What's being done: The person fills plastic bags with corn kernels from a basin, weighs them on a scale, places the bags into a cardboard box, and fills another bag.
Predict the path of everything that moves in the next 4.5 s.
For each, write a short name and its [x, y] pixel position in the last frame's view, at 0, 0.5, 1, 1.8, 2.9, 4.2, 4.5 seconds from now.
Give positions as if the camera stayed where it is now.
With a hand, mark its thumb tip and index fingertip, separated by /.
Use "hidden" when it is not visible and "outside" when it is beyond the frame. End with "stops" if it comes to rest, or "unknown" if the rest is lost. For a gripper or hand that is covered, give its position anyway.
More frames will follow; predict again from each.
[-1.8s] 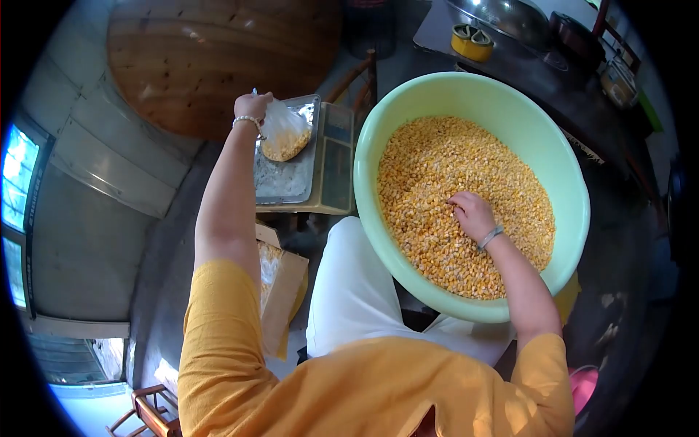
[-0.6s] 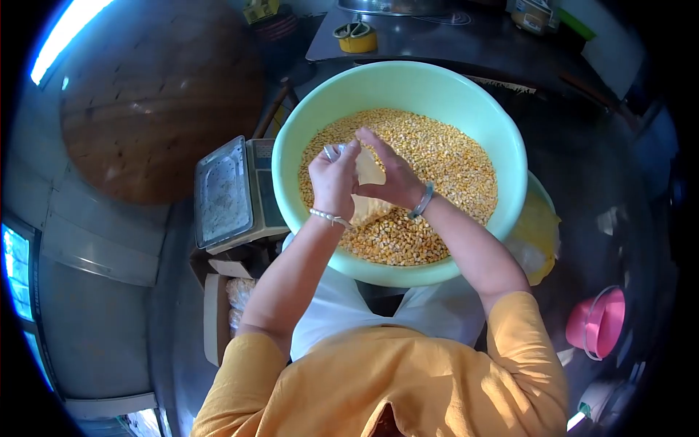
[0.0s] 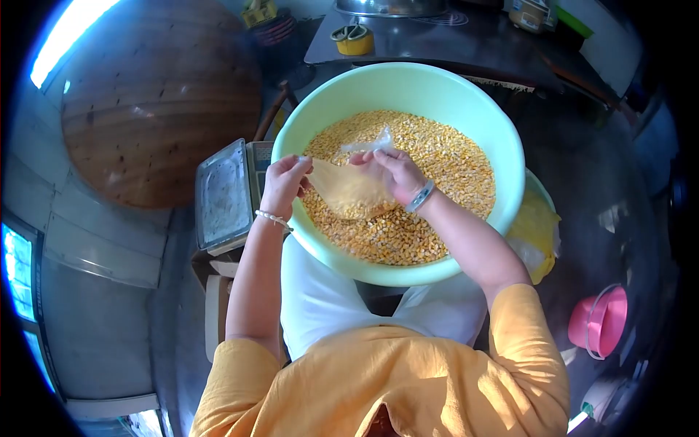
clear plastic bag of corn kernels: [352, 190] [358, 198] [362, 205] [360, 205] [360, 203] [370, 207] [367, 205]
left hand: [305, 156]/[307, 165] [348, 161]/[351, 165] [375, 177]/[368, 174] [352, 179]/[353, 167] [351, 174]/[347, 162] [362, 185]/[362, 184] [355, 178]/[359, 177]
right hand: [376, 153]/[366, 159] [364, 169]/[365, 180] [361, 175]/[363, 186] [357, 162]/[358, 183] [366, 155]/[354, 179] [363, 161]/[357, 172] [364, 165]/[356, 175]

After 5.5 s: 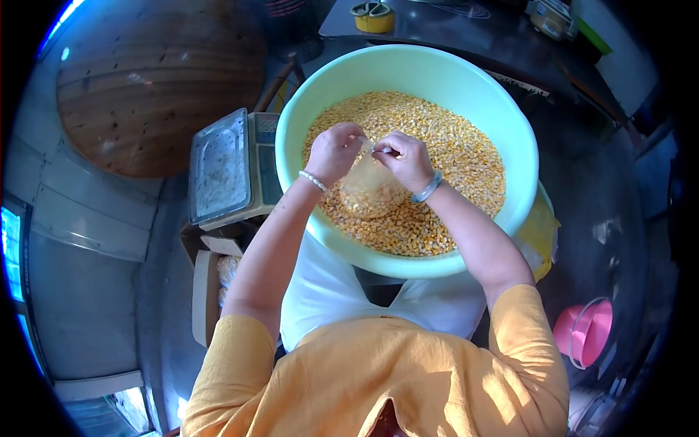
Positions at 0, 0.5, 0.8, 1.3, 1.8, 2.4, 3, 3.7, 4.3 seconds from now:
clear plastic bag of corn kernels: [371, 187] [375, 188] [374, 190] [384, 189] [385, 192] [363, 181] [194, 260] [202, 329] [212, 337]
left hand: [362, 143]/[363, 136] [357, 160]/[357, 159] [351, 165]/[350, 163] [379, 172]/[372, 152] [388, 167]/[385, 172] [360, 142]/[364, 148] [171, 231]/[176, 226] [180, 321]/[182, 320] [190, 332]/[193, 331]
right hand: [375, 154]/[380, 149] [386, 156]/[385, 151] [389, 159]/[386, 154] [379, 158]/[377, 160] [387, 151]/[383, 151] [409, 131]/[406, 133] [409, 138]/[406, 141] [406, 156]/[404, 157] [406, 160]/[404, 163]

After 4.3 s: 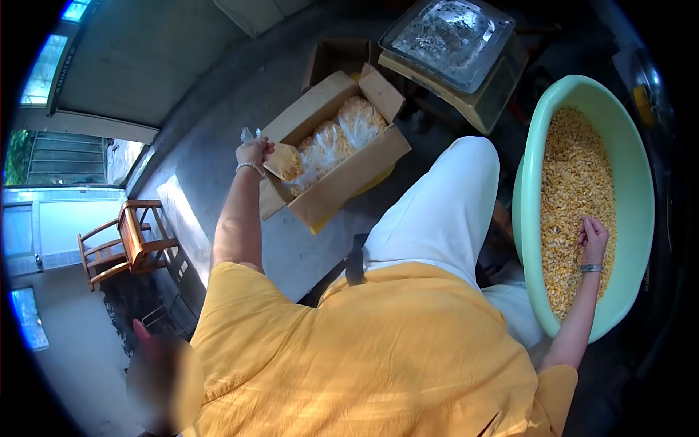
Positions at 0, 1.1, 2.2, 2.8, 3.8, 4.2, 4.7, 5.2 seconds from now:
clear plastic bag of corn kernels: [283, 161] [294, 173] stops
left hand: [265, 138]/[268, 139] [282, 164]/[284, 161] [294, 203]/[296, 195] [300, 178]/[296, 179] [294, 197]/[298, 195] [296, 198]/[297, 195] [298, 201]/[300, 200] [301, 193]/[302, 195]

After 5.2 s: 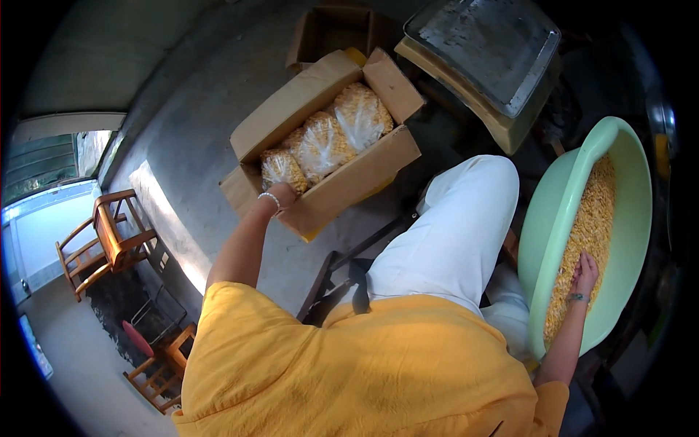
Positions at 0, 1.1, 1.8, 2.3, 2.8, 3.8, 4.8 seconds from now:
left hand: [290, 197]/[291, 197] [339, 149]/[330, 124] [376, 125]/[371, 100] [380, 118]/[373, 95] [373, 107]/[362, 88] [336, 151]/[334, 142] [321, 165]/[320, 156]
right hand: [584, 253]/[582, 250] [584, 253]/[582, 252] [583, 253]/[581, 251] [583, 253]/[581, 252] [583, 253]/[581, 252] [586, 253]/[583, 250] [568, 290]/[566, 287]

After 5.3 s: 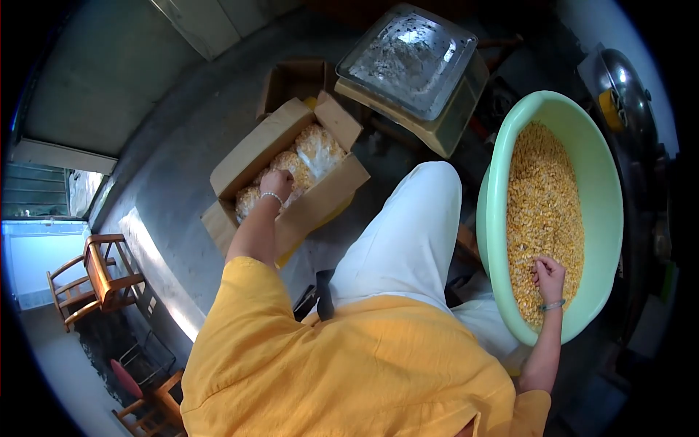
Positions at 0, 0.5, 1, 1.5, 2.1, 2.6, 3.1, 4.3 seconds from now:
left hand: [288, 184]/[290, 179] [293, 171]/[291, 170] [289, 195]/[289, 195] [297, 183]/[295, 186] [404, 179]/[407, 174] [521, 277]/[526, 262] [512, 272]/[524, 251] [516, 259]/[513, 246]
right hand: [538, 262]/[535, 260] [538, 264]/[536, 260] [537, 261]/[535, 258] [538, 262]/[535, 258] [543, 259]/[544, 252] [533, 260]/[538, 255] [524, 276]/[527, 257] [514, 360]/[517, 354]

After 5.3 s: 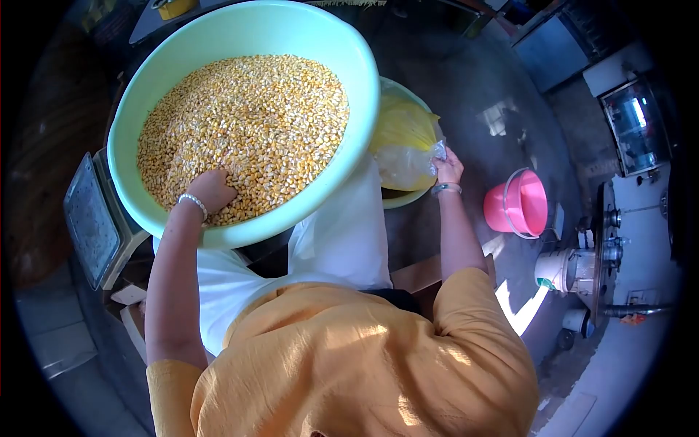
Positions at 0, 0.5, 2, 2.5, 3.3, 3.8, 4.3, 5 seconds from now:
empty clear plastic bag: [413, 164] [437, 119] [205, 129] [186, 148] [210, 124] [214, 128] [204, 141] [201, 153]
left hand: [230, 190]/[223, 185] [229, 190]/[225, 184] [197, 141]/[197, 146] [192, 136]/[191, 139] [199, 148]/[195, 149] [179, 145]/[181, 144] [167, 148]/[173, 147] [181, 159]/[173, 164]
right hand: [432, 156]/[437, 146] [470, 109]/[463, 104] [220, 74]/[228, 60] [194, 138]/[187, 127] [236, 78]/[229, 79] [235, 78]/[232, 80] [208, 153]/[201, 150] [217, 160]/[196, 138]

